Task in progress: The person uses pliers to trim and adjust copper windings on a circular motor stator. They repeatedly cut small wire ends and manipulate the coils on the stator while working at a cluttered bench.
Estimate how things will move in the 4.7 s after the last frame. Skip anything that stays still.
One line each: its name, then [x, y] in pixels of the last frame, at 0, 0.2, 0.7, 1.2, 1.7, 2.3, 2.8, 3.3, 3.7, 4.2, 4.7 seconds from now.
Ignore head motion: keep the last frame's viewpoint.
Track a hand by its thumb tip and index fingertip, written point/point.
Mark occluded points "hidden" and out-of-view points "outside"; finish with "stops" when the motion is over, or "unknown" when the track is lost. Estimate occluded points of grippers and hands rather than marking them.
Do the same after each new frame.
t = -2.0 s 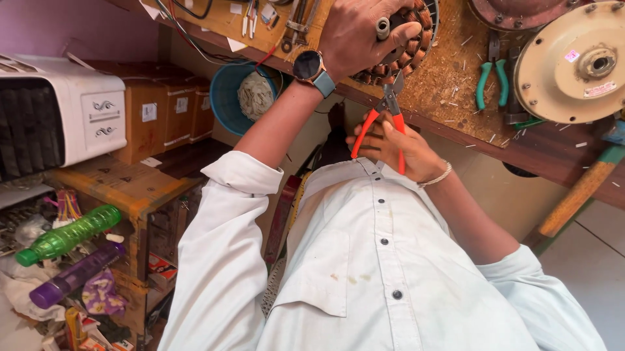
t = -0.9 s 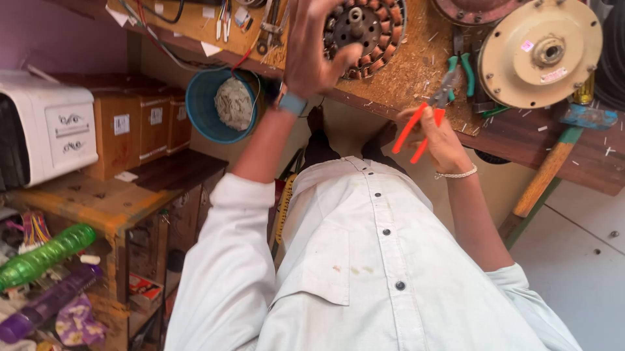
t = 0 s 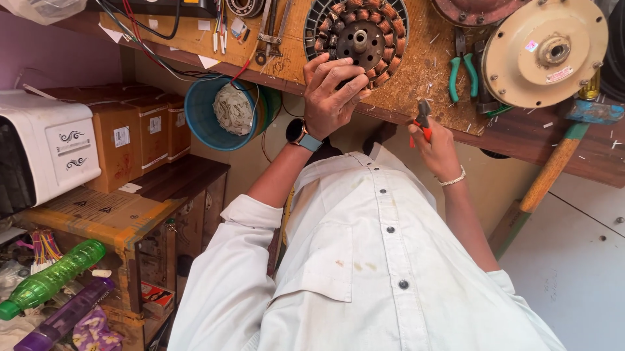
red-handled cutting pliers: [423, 123] [414, 130] [453, 91] [423, 94] [417, 96] [420, 88] [389, 112] [393, 111] [389, 111] [374, 113] [364, 110]
motor stator with copper windings: [360, 42] [363, 41] [359, 38] [359, 38] [359, 38] [359, 38] [359, 38] [359, 38] [374, 40] [369, 40] [371, 46]
left hand: [369, 87]/[365, 78] [369, 91]/[363, 80] [398, 129]/[404, 119] [413, 107]/[414, 108] [410, 108]/[419, 109] [411, 108]/[416, 99] [373, 129]/[363, 129] [361, 86]/[353, 66] [396, 33]/outside [377, 23]/[388, 3] [372, 30]/outside
right hand: [410, 126]/[414, 127] [412, 128]/[418, 125] [467, 89]/[452, 91] [434, 95]/[420, 106] [427, 94]/[414, 94] [423, 93]/[414, 86] [414, 114]/[405, 103] [416, 123]/[406, 107] [413, 121]/[397, 107] [399, 121]/[381, 115] [380, 109]/[372, 109]

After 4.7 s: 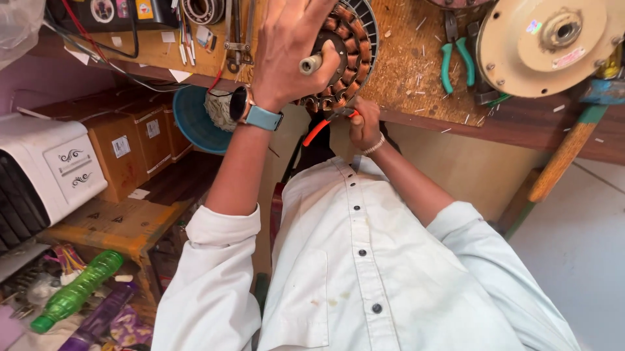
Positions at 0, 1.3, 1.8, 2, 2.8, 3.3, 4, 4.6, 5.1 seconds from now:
red-handled cutting pliers: [340, 117] [329, 135] [337, 130] [344, 123] [418, 112] [436, 110] [395, 127] [372, 120] [355, 119]
motor stator with copper windings: [322, 60] hidden hidden hidden [307, 57] [312, 61] [296, 66] [296, 66] [316, 45]
right hand: [355, 116]/[350, 113] [333, 160]/[309, 144] [324, 140]/[332, 135] [338, 135]/[341, 123] [394, 123]/[393, 114] [416, 119]/[413, 111] [404, 129]/[406, 107] [393, 132]/[386, 117] [382, 132]/[367, 117]

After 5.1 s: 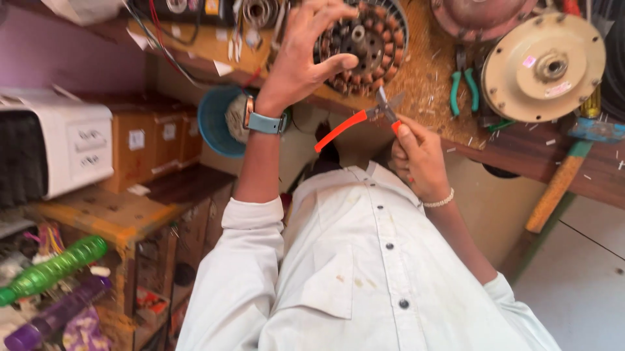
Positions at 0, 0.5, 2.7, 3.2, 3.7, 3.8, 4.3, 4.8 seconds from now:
red-handled cutting pliers: [379, 117] [370, 119] [368, 122] [373, 118] [362, 114] [365, 114] [373, 122] [415, 132]
motor stator with copper windings: [360, 46] [359, 51] hidden hidden [374, 44] [375, 45] [382, 47] [372, 52]
left hand: [350, 63]/[341, 21] [354, 33]/outside unknown
right hand: [402, 128]/[388, 117] [394, 130]/[375, 128] [382, 130]/[379, 132] [387, 136]/[383, 115] [368, 132]/[344, 122] [369, 128]/[344, 123] [353, 136]/[361, 132] [408, 135]/[390, 135]

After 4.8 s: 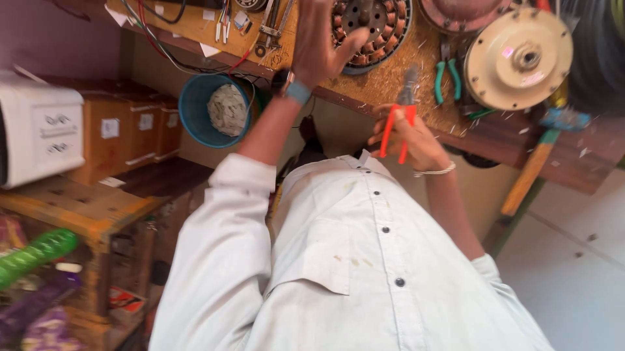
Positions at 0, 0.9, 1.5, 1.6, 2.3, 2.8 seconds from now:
red-handled cutting pliers: [403, 109] [432, 100] [440, 105] [436, 102] [388, 98] [386, 92]
motor stator with copper windings: [365, 24] [360, 20] [355, 15] stops
left hand: [360, 38]/outside [362, 62]/[359, 50] [407, 103]/[420, 128] [409, 104]/[412, 135] [318, 71]/[335, 82] [354, 32]/outside
right hand: [397, 112]/[379, 113] [430, 105]/[421, 109] [454, 102]/[434, 95] [442, 107]/[427, 102] [414, 110]/[405, 98] [409, 107]/[395, 98]

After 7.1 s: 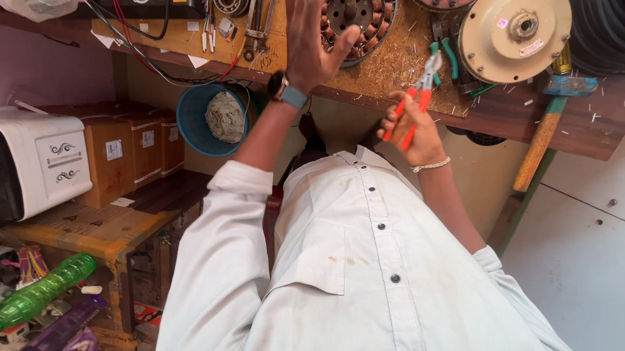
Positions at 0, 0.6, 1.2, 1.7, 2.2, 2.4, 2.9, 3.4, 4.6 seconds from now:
red-handled cutting pliers: [420, 92] [462, 120] [537, 136] [604, 143] [499, 115] [445, 99] [480, 81] [456, 95] [409, 92]
motor stator with copper windings: [352, 20] [339, 3] [331, 13] [334, 13] [335, 14] [334, 16] [335, 26] stops
right hand: [407, 101]/[395, 100] [445, 108]/[447, 105] [510, 110]/[522, 107] [599, 117]/[607, 119] [480, 110]/[479, 104] [440, 103]/[437, 100] [493, 92]/[452, 84] [466, 101]/[448, 93] [424, 103]/[406, 100]

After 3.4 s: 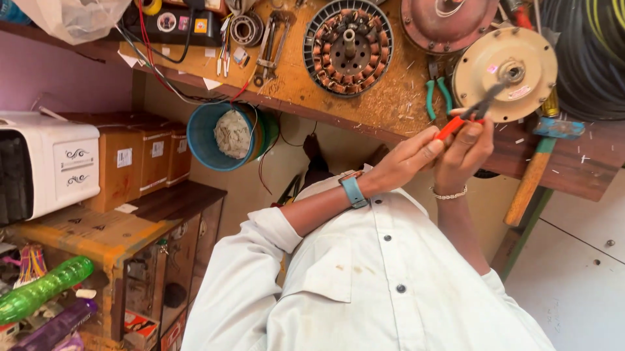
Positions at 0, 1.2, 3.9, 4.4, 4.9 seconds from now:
red-handled cutting pliers: [466, 118] [420, 114] [360, 106] [353, 101] [344, 107]
left hand: [437, 142]/[442, 148] [383, 122]/[370, 140] unknown
right hand: [475, 124]/[457, 116] [434, 124]/[417, 121] [373, 112]/[370, 115] [369, 114]/[370, 114] [359, 118]/[354, 113]

